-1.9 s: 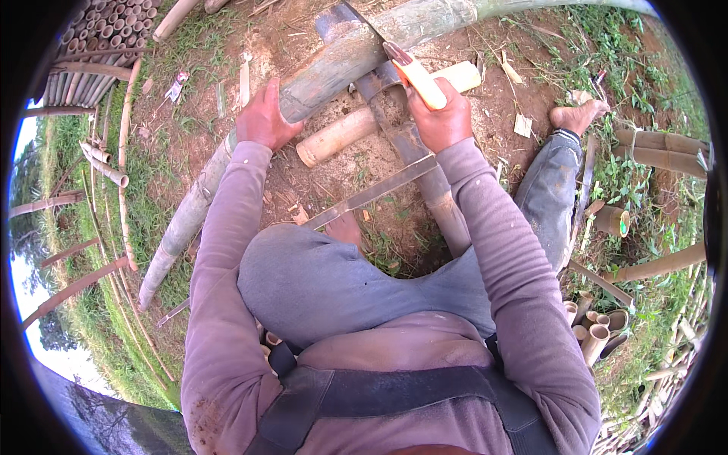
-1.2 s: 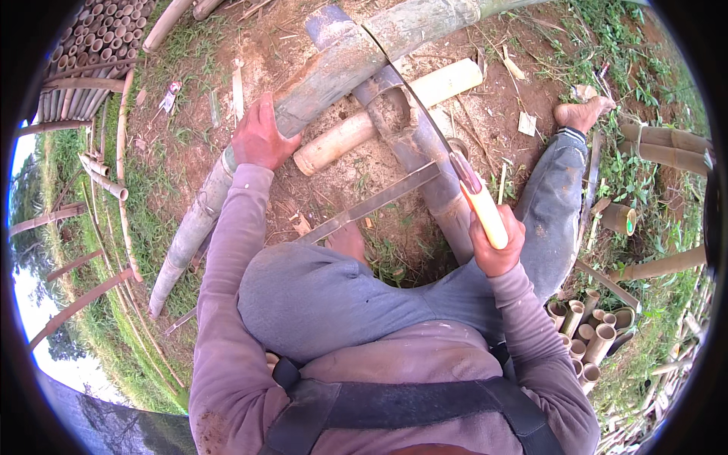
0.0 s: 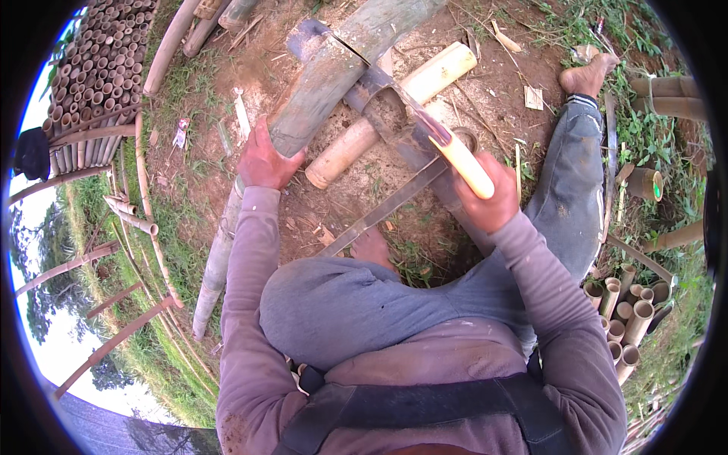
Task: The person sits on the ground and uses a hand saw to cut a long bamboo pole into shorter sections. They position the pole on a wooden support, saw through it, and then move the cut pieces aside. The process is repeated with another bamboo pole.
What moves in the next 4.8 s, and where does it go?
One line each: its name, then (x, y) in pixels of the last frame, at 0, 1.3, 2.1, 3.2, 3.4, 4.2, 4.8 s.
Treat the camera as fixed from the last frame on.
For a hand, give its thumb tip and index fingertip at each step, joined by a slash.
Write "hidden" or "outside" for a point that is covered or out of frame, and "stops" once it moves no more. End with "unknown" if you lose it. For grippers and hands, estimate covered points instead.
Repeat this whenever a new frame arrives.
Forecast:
hand saw with orange and yellow handle: (413, 114) (392, 96) (442, 142) (510, 147) stops
gray-green bamboo section with brown stain: (259, 159) (254, 159) (245, 173) (260, 200) (258, 205) (261, 248) (265, 252)
left hand: (301, 148)/(261, 113) (296, 148)/(259, 112) (300, 145)/(263, 106) (318, 177)/(278, 149) (317, 190)/(283, 163) (243, 282)/(244, 260) (240, 289)/(243, 262)
right hand: (448, 165)/(453, 156) (434, 153)/(437, 145) (474, 194)/(477, 188) (388, 70)/(398, 43) (349, 125)/(327, 84) (417, 67)/(424, 66) outside

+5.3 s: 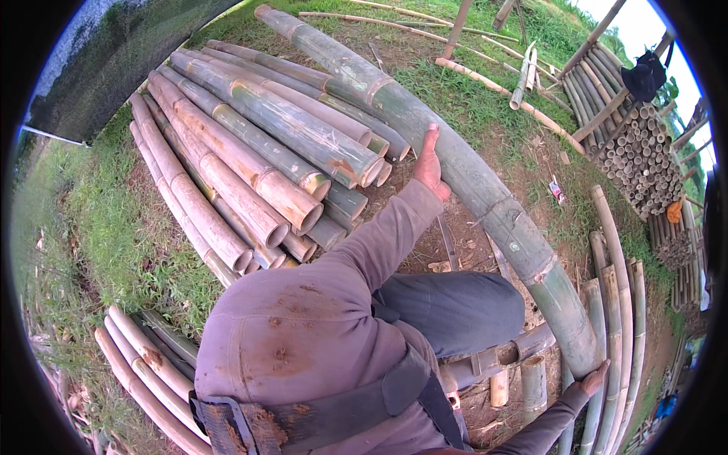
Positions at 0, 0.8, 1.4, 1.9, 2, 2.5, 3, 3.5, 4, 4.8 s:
gray-green bamboo section with brown stain: (466, 171) (233, 114) (245, 118) (244, 107) stops
thin bamboo measuring strip: (446, 233) (446, 233) (446, 233) (446, 233) (446, 233) (451, 238) (437, 244) (436, 234) (454, 253) (410, 282)
left hand: (431, 123)/(449, 132) (255, 111)/(226, 117) (270, 91)/(261, 95) (402, 90)/(396, 86) (421, 124)/(418, 116) (446, 241)/(455, 231) (434, 243)/(447, 244) (463, 256)/(467, 256) (468, 267)/(478, 266) (512, 348)/(542, 344)
right hand: (608, 361)/(599, 359) (418, 257)/(426, 233) (476, 372)/(477, 373) (456, 388)/(451, 387) (455, 388)/(450, 387) (452, 388)/(451, 389) (458, 335)/(468, 330) (487, 359)/(499, 354) (474, 362)/(487, 361) (453, 364)/(463, 370)

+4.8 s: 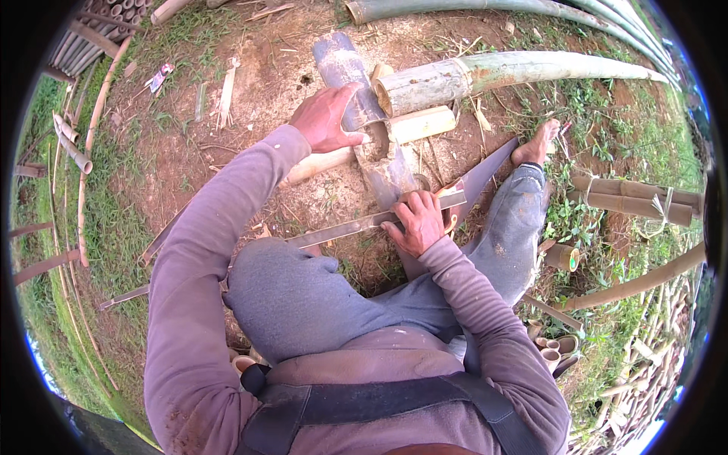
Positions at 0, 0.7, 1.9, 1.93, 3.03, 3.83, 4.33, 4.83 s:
long green bamboo pole: (546, 65) (574, 80) (276, 166) (252, 191) (272, 177) (236, 160) (202, 168) (208, 175)
thin bamboo measuring strip: (301, 241) (284, 252) (284, 252) (284, 252) (284, 252) (284, 252) (261, 246) (245, 231)
left hand: (359, 139)/(354, 83) (441, 142)/(434, 100) (152, 289)/(159, 234) (151, 289)/(156, 237) (138, 282)/(142, 251) (140, 222)/(151, 214) (139, 206)/(151, 217) (178, 264)/(181, 275)
right hand: (387, 227)/(397, 210) (521, 140)/(504, 138) (331, 192)/(297, 191) (371, 190)/(324, 196) (497, 114)/(457, 119) (253, 171)/(262, 169) (368, 237)/(360, 216) (351, 223)/(348, 208)

